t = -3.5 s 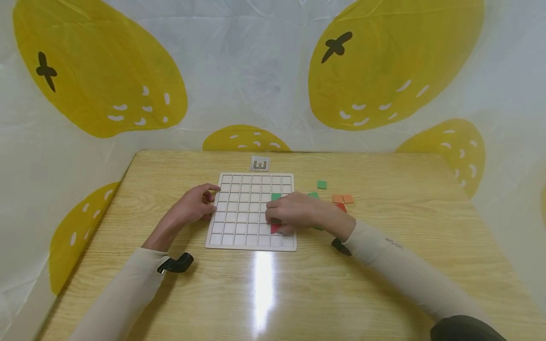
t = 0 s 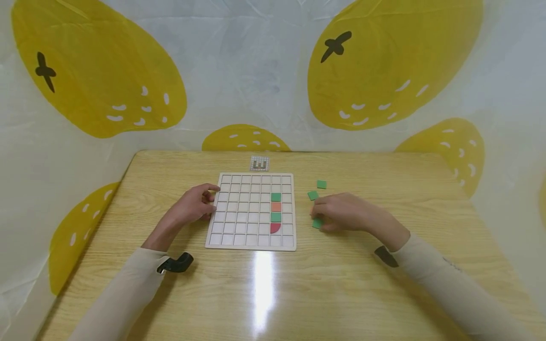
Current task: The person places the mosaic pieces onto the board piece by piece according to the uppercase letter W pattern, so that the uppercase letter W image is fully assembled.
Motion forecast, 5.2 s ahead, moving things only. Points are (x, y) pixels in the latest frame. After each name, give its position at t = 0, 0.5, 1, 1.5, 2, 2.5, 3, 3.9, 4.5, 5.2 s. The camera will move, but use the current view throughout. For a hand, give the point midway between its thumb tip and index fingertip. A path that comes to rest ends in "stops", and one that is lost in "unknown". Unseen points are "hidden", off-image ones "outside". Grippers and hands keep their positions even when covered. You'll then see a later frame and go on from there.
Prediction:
green square tile: (317, 224) (318, 224) (314, 221) (306, 218) (297, 217) (288, 217) (278, 219) (267, 225) (264, 228) (265, 229)
right hand: (325, 225) (325, 226) (321, 223) (314, 221) (302, 218) (295, 218) (286, 220) (274, 227) (271, 230) (271, 233)

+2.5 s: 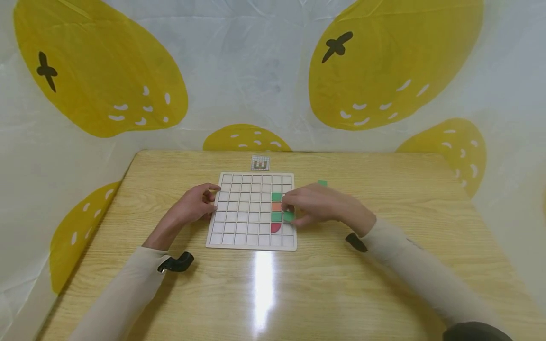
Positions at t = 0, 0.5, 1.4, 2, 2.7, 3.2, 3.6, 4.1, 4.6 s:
green square tile: (288, 217) (278, 219) (268, 225) (264, 228) stops
right hand: (295, 218) (286, 220) (274, 226) (272, 230) (272, 233) (274, 229) (290, 224) (311, 213) (326, 208)

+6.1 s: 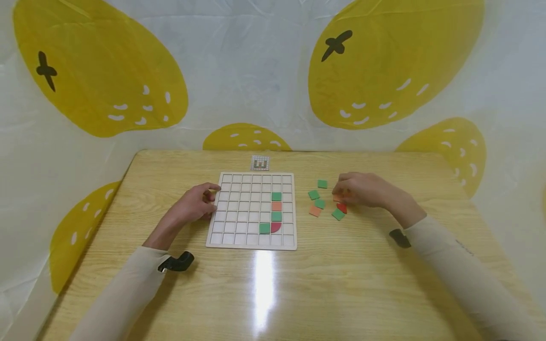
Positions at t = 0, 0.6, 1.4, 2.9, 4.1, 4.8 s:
orange square tile: (338, 198) (336, 197) (319, 195) (265, 217) (253, 227) (253, 227)
right hand: (344, 202) (345, 200) (325, 197) (273, 218) (259, 227) (265, 222)

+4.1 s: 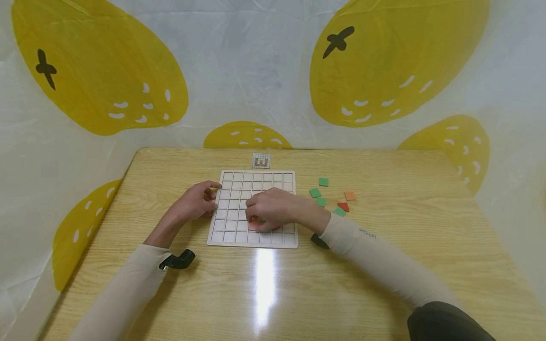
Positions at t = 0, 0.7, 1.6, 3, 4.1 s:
right hand: (260, 226) (266, 221) (302, 202) (324, 194) (320, 194)

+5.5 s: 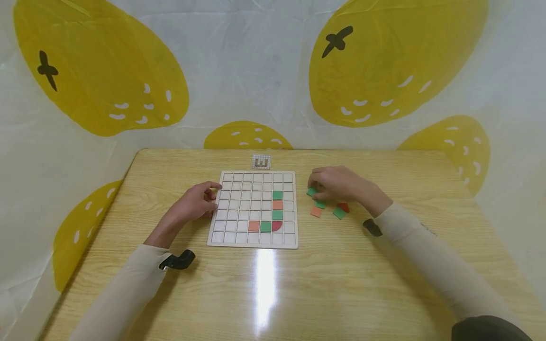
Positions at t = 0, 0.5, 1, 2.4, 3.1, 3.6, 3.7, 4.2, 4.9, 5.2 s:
green square tile: (311, 192) (309, 192) (299, 195) (269, 205) (259, 211) (255, 214) stops
right hand: (318, 196) (315, 195) (304, 196) (276, 208) (265, 213) (261, 216) (260, 216) (261, 217) (278, 206) (291, 203)

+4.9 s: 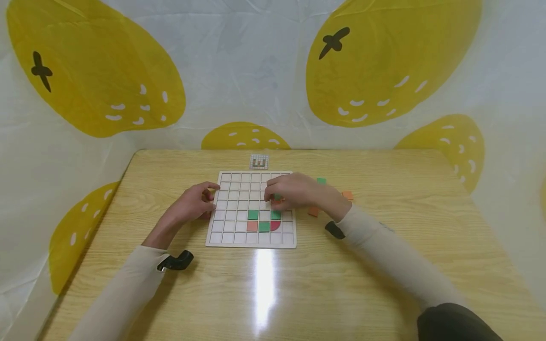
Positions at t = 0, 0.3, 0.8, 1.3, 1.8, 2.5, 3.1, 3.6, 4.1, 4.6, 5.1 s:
orange square tile: (313, 212) (313, 212) (313, 212) (313, 212) (313, 212) (313, 210) (312, 208) (309, 206) (298, 203) (288, 203) (279, 203)
right hand: (276, 206) (289, 203) (305, 207) (317, 212) (322, 214) (321, 212) (320, 209) (317, 208) (303, 205) (294, 204) (286, 203)

